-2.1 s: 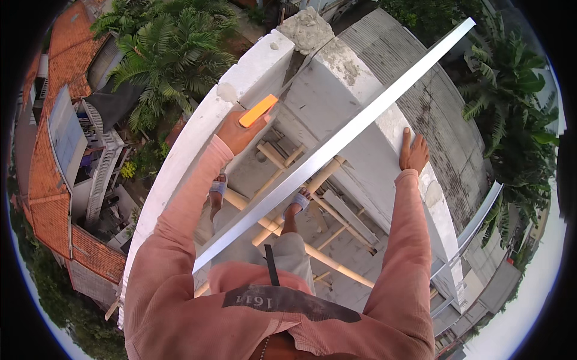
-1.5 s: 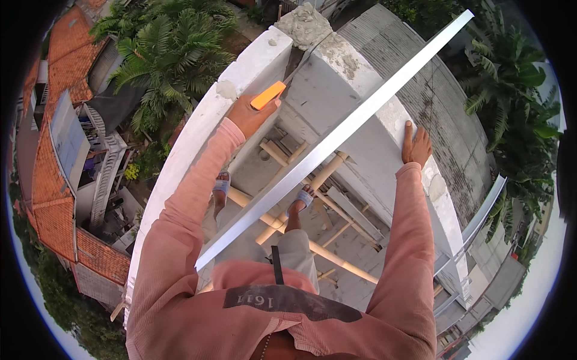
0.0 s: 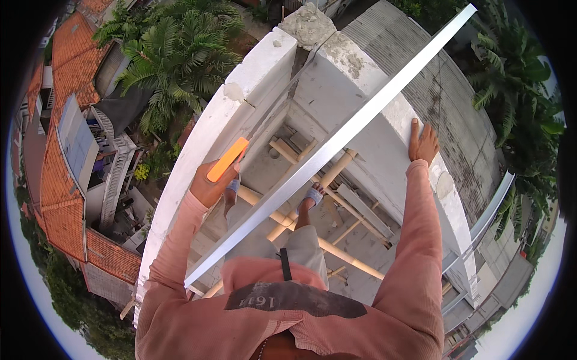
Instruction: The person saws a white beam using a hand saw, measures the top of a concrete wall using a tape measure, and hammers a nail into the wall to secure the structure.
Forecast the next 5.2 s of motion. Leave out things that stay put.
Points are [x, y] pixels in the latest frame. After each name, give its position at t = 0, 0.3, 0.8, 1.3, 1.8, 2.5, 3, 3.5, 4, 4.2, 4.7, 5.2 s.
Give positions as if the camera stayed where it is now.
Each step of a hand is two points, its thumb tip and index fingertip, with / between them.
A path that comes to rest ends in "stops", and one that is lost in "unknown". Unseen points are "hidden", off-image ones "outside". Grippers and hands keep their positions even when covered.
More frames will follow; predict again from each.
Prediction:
hand saw with orange handle: [256, 130] [284, 85] [284, 82] [278, 98] [258, 125] [281, 99] [255, 128] [247, 137] [250, 140] [276, 104] [269, 98] [263, 122]
left hand: [240, 161]/[240, 156] [277, 104]/[274, 106] [280, 100]/[275, 102] [268, 126]/[264, 129] [244, 154]/[244, 151] [274, 127]/[268, 133] [240, 161]/[237, 165] [223, 170]/[224, 167] [241, 175]/[236, 180] [271, 129]/[265, 138] [255, 127]/[253, 128] [250, 151]/[251, 150]

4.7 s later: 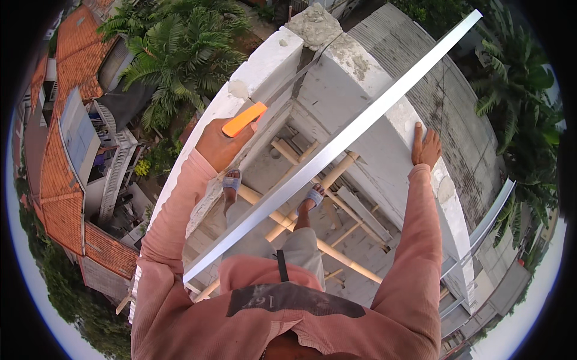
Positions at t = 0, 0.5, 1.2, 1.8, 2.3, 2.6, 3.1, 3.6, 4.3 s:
hand saw with orange handle: [273, 97] [267, 121] [258, 134] [264, 129] [254, 136] [280, 93] [290, 90] [279, 100] [288, 91]
left hand: [259, 125]/[256, 126] [253, 150]/[254, 149] [246, 163]/[243, 167] [253, 154]/[250, 158] [241, 167]/[240, 165] [283, 104]/[275, 113] [289, 105]/[281, 113] [270, 125]/[266, 130] [283, 109]/[277, 117]

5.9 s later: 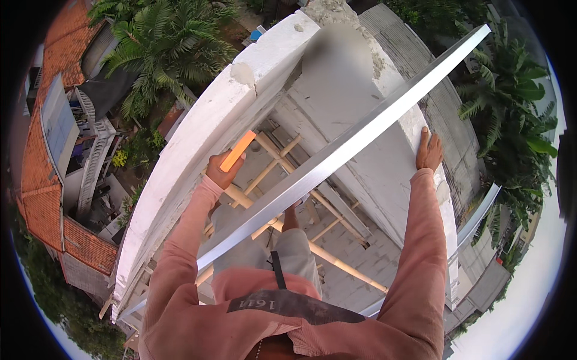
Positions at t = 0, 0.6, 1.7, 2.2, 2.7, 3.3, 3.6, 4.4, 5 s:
hand saw with orange handle: [257, 128] [264, 124] [235, 137] [457, 194] [473, 228] [451, 222] [447, 217] [455, 228] hidden
left hand: [242, 158]/[241, 158] [246, 154]/[244, 154] [192, 280]/[189, 284] [347, 269]/[319, 274] [430, 232]/[405, 248] [164, 139]/[136, 125] [175, 156]/[148, 138] [182, 182]/[154, 159] [187, 165]/[161, 149]
right hand: [423, 130]/[432, 134] [423, 130]/[430, 134] [418, 127]/[423, 132] [457, 158]/[444, 141] [397, 253]/[394, 224] [445, 207]/[441, 202] [443, 205]/[430, 202] [396, 143]/[423, 122] [401, 127]/[426, 104]

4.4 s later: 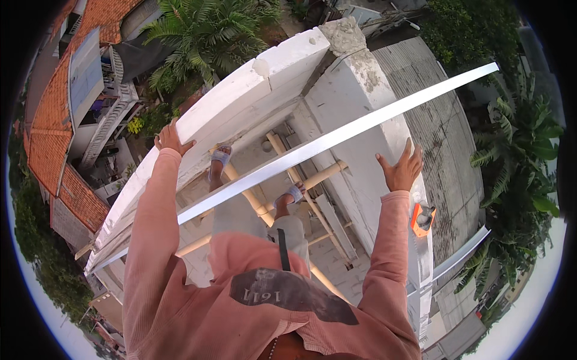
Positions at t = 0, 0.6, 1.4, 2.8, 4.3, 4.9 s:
left hand: [193, 144]/[176, 117] [203, 130]/[185, 110] [208, 131]/[194, 108] [207, 279]/[209, 278] [121, 200]/[112, 205] unknown
right hand: [384, 157]/[412, 143] [395, 148]/[422, 132] [144, 155]/[131, 146] [159, 155]/[135, 160] [168, 160]/[143, 160] [168, 162]/[145, 159]

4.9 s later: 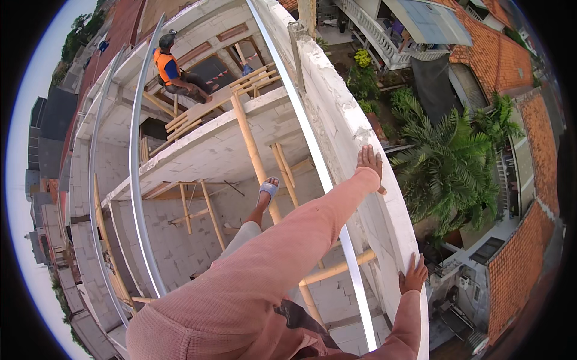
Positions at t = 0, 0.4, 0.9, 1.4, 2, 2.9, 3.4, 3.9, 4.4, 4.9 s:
right hand: [400, 275]/[416, 254] [397, 175]/[408, 163] [355, 140]/[365, 110] [357, 141]/[366, 112] [357, 140]/[366, 111] [358, 141]/[367, 112] [358, 142]/[368, 114] [359, 146]/[371, 118] stops

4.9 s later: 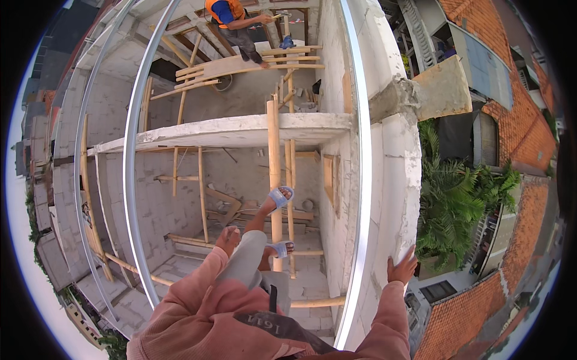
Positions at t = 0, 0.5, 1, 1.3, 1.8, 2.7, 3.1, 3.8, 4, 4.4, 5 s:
claw hammer with yellow handle: hidden [246, 57] [246, 57] hidden hidden [263, 98] [409, 173] [440, 216] [441, 233] [437, 250] [414, 290]
long rusty metal spike: hidden hidden hidden hidden hidden hidden [398, 159] [443, 205] [445, 223] [420, 243] [425, 232]
left hand: [238, 231]/[237, 230] [245, 160]/[247, 165] [250, 81]/[239, 90] [231, 73]/[235, 80] [238, 75]/[241, 77] [255, 101]/[264, 106] [380, 180]/[383, 196] [430, 220]/[429, 222] [428, 234]/[426, 230] [422, 247]/[426, 241] [430, 238]/[434, 229]
right hand: [392, 260]/[417, 246] [392, 262]/[417, 248] [395, 267]/[420, 254] [398, 271]/[423, 260] [399, 274]/[425, 264] [394, 269]/[420, 257] [387, 261]/[413, 248] [405, 256]/[413, 253] [424, 260]/[433, 257] [434, 247]/[436, 243] [408, 290]/[412, 293]

